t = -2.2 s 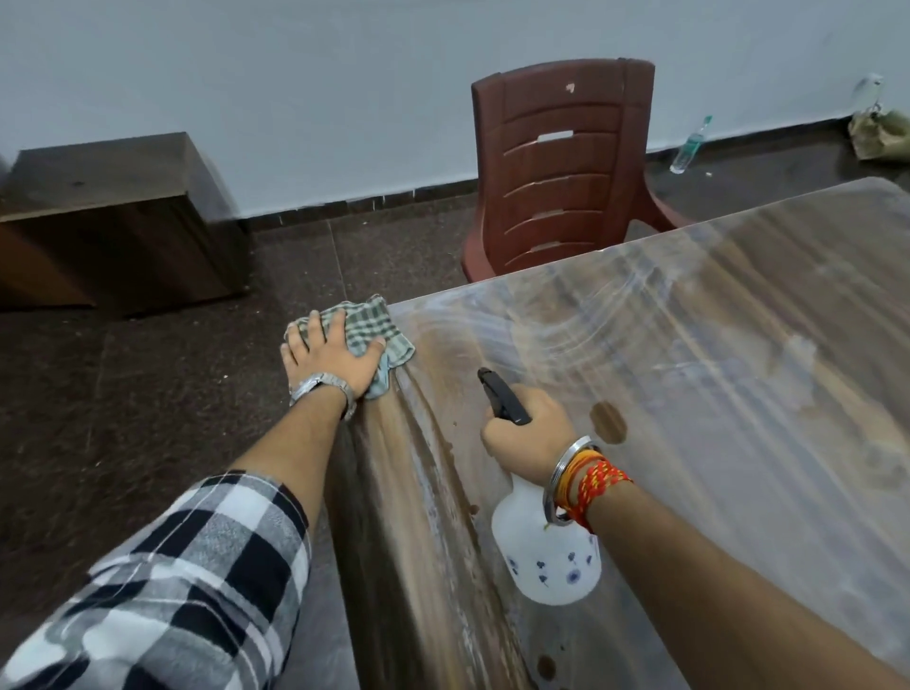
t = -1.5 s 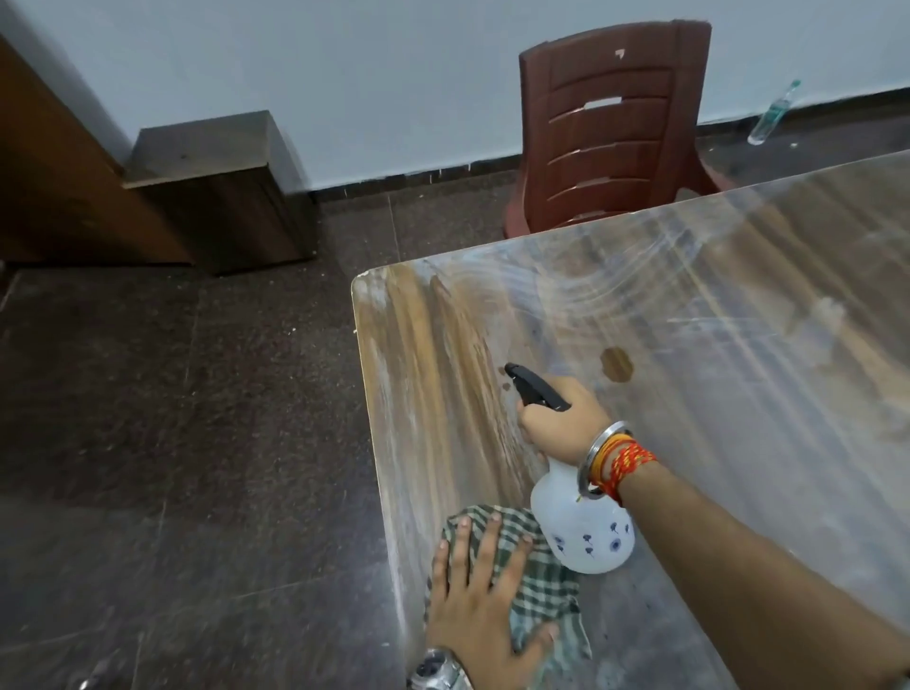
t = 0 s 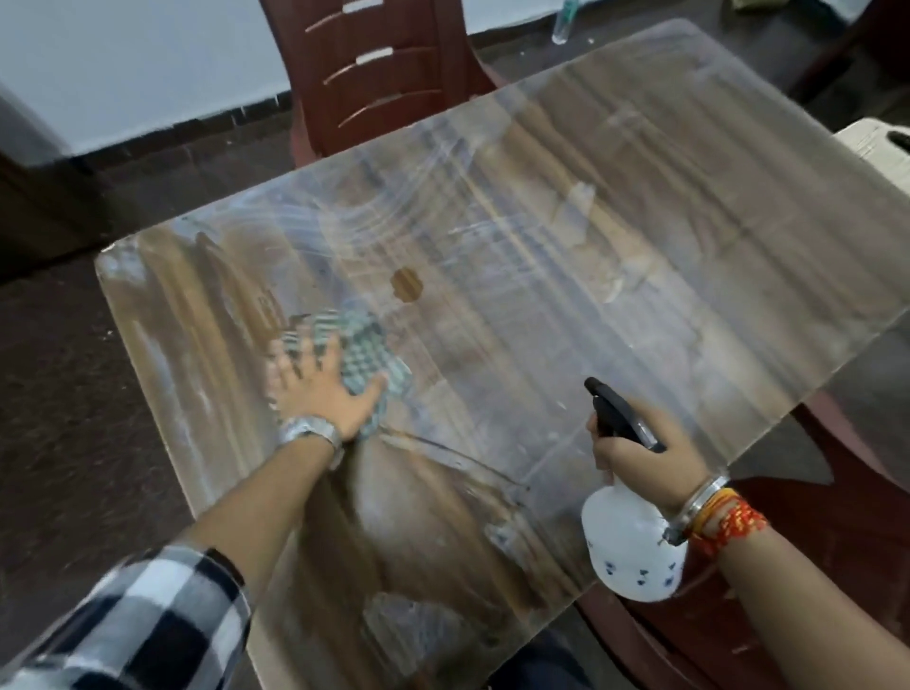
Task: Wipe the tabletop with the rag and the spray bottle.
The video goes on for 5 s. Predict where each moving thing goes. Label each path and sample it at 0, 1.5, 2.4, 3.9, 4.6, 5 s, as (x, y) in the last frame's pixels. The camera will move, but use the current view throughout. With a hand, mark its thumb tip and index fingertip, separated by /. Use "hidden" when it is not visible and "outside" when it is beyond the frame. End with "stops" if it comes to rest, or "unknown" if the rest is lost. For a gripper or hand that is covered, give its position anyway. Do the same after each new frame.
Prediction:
green checkered rag: (350, 361) (690, 310) (602, 216) (280, 249) (179, 287) (175, 267)
white spray bottle with black trigger: (630, 512) (858, 454) (871, 426) (523, 306) (430, 316) (426, 262)
left hand: (386, 375)/(335, 336) (720, 327)/(689, 277) (626, 222)/(574, 200) (306, 247)/(255, 231) (207, 280)/(142, 280) (212, 255)/(143, 260)
right hand: (599, 447)/(590, 438) (830, 390)/(824, 387) (852, 371)/(845, 366) (460, 258)/(469, 255) (357, 271)/(365, 269) (365, 205)/(375, 206)

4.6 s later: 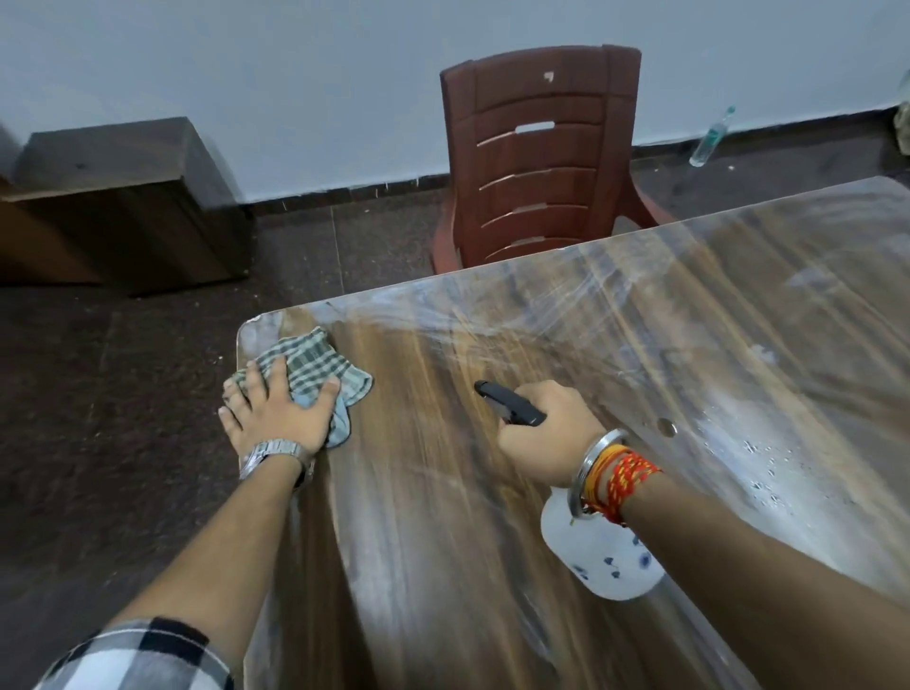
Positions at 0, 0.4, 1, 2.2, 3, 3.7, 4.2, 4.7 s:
green checkered rag: (306, 377) (308, 353) (548, 272) (462, 320) (453, 383) (442, 496) outside outside
white spray bottle with black trigger: (591, 519) (588, 436) (734, 376) (820, 455) (871, 547) outside outside outside
left hand: (335, 379)/(275, 360) (345, 350)/(281, 339) (585, 275)/(532, 244) (502, 320)/(437, 304) (495, 383)/(418, 369) (477, 514)/(415, 462) outside/(330, 640) outside
right hand: (508, 432)/(518, 432) (528, 349)/(542, 357) (690, 285)/(689, 294) (772, 363)/(775, 364) (830, 427)/(813, 436) outside outside outside

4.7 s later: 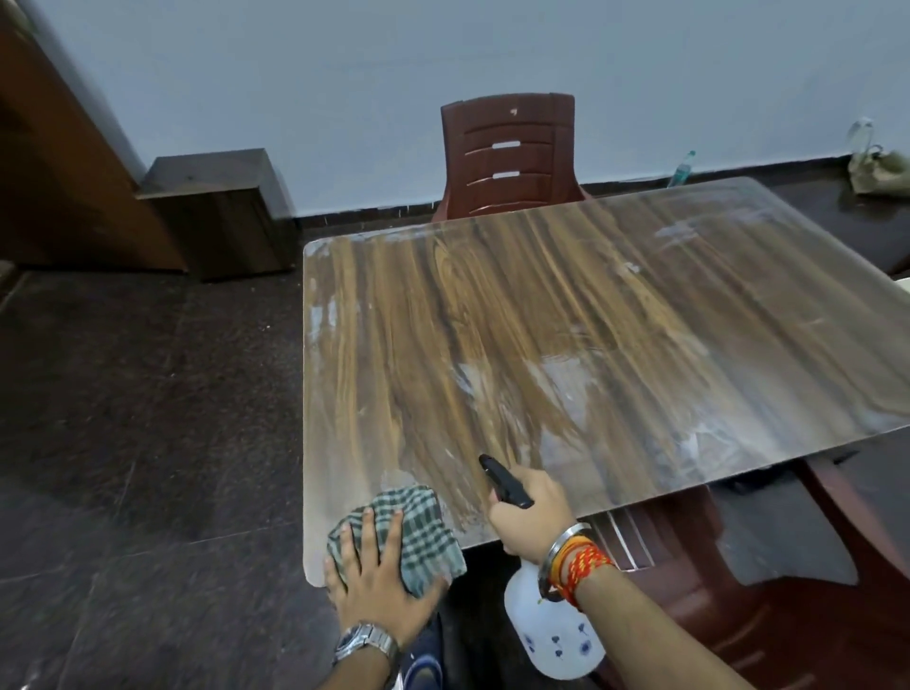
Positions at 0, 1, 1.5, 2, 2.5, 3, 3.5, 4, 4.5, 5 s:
green checkered rag: (404, 538) (530, 350) (571, 464) (621, 311) (709, 383) (595, 419) (417, 498) (350, 458) (339, 324) (345, 258)
white spray bottle with black trigger: (547, 598) (649, 453) (691, 439) (733, 414) (771, 423) (695, 482) (618, 604) (505, 550) (343, 380) (350, 299)
left hand: (445, 561)/(388, 506) (567, 352)/(537, 327) (600, 513)/(597, 463) (660, 311)/(618, 291) (752, 417)/(752, 376) (642, 456)/(609, 394) (453, 506)/(420, 454) (374, 456)/(357, 423) (352, 325)/(352, 301) (358, 260)/(364, 241)
right hand: (498, 505)/(500, 509) (623, 384)/(616, 390) (663, 375)/(660, 385) (727, 363)/(731, 362) (777, 372)/(780, 367) (678, 404)/(680, 411) (599, 500)/(598, 509) (481, 465)/(479, 459) (351, 326)/(352, 329) (366, 255)/(370, 261)

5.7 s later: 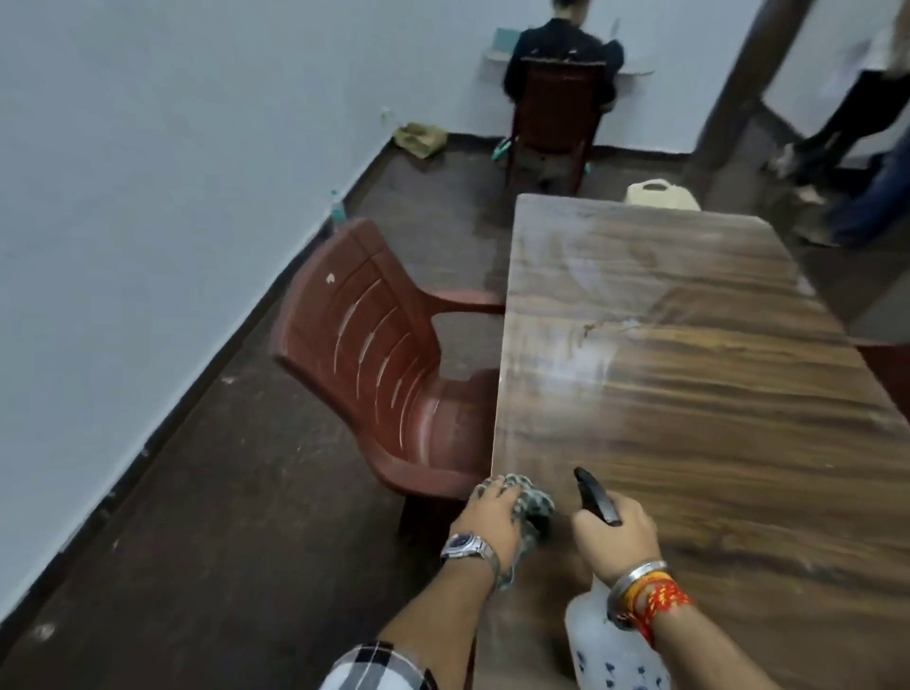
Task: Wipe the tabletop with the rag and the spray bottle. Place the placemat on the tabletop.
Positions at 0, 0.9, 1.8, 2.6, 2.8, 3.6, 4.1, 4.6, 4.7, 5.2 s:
green checkered rag: (523, 515) (333, 198) (466, 104) (622, 143) (646, 171) (660, 227) stops
white spray bottle with black trigger: (611, 626) (347, 241) (449, 98) (614, 125) (643, 139) (663, 216) stops
brown woven placemat: hidden hidden (593, 230) (593, 230) (593, 230) (593, 230) (593, 230) (598, 230) (600, 226) (598, 212)
left hand: (515, 510)/(520, 475) (322, 169)/(330, 154) (458, 79)/(470, 73) (622, 114)/(633, 116) (652, 140)/(663, 143) (663, 203)/(672, 205) (615, 195)/(615, 194) (583, 211)/(580, 208) (585, 211)/(582, 211) (583, 198)/(580, 197)
right hand: (581, 519)/(583, 529) (357, 188)/(359, 206) (470, 62)/(463, 71) (642, 98)/(629, 112) (665, 119)/(656, 124) (671, 203)/(670, 207) (634, 206)/(632, 204) (585, 244)/(593, 260) unknown

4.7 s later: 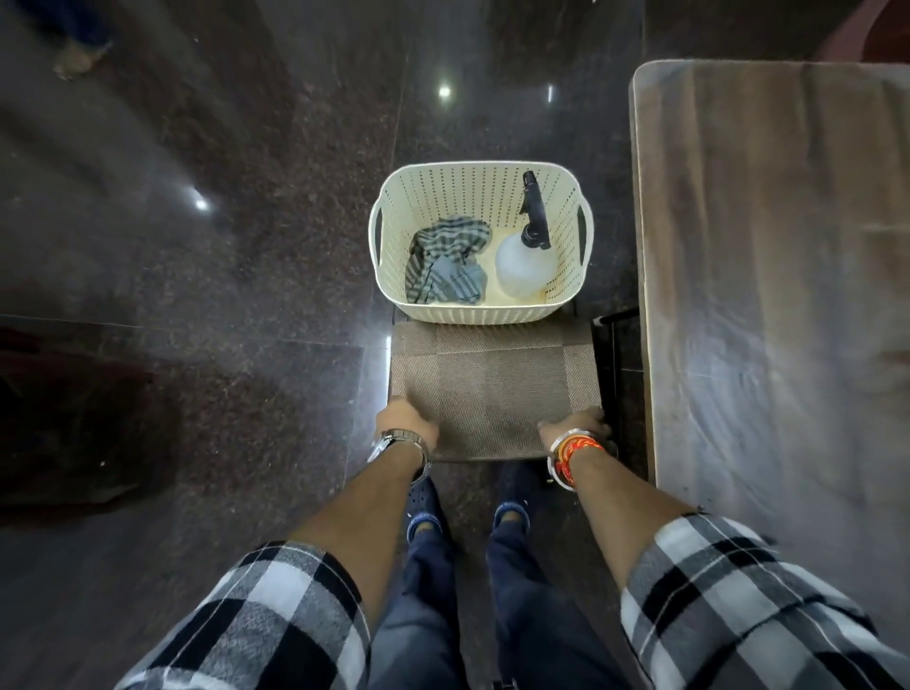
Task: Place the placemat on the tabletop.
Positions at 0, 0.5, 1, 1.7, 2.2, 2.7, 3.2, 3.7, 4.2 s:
brown woven placemat: (493, 390) (489, 397) (492, 427) outside outside outside outside outside outside
left hand: (433, 421)/(413, 421) (420, 433)/(417, 443) (338, 418)/(339, 410) outside outside outside outside outside (863, 427)/(825, 331)

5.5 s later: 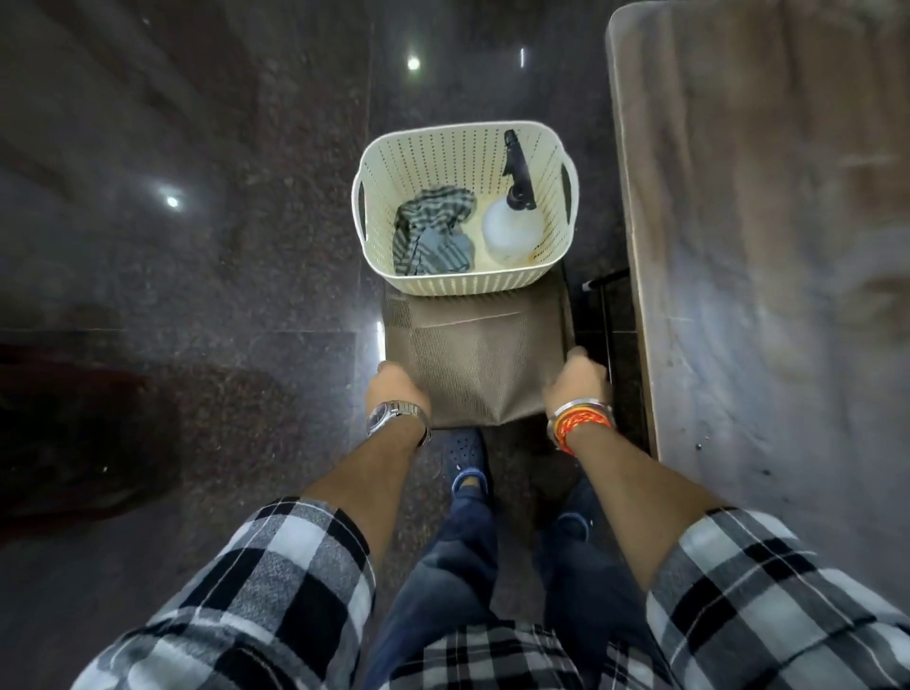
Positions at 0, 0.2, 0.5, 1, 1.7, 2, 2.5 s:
brown woven placemat: (481, 353) (494, 373) (874, 525) hidden outside outside outside
left hand: (412, 394)/(393, 386) (437, 359)/(420, 354) (566, 207)/(566, 211) outside outside outside outside
right hand: (560, 382)/(572, 370) (543, 386)/(553, 386) (747, 338)/(758, 355) outside outside outside outside

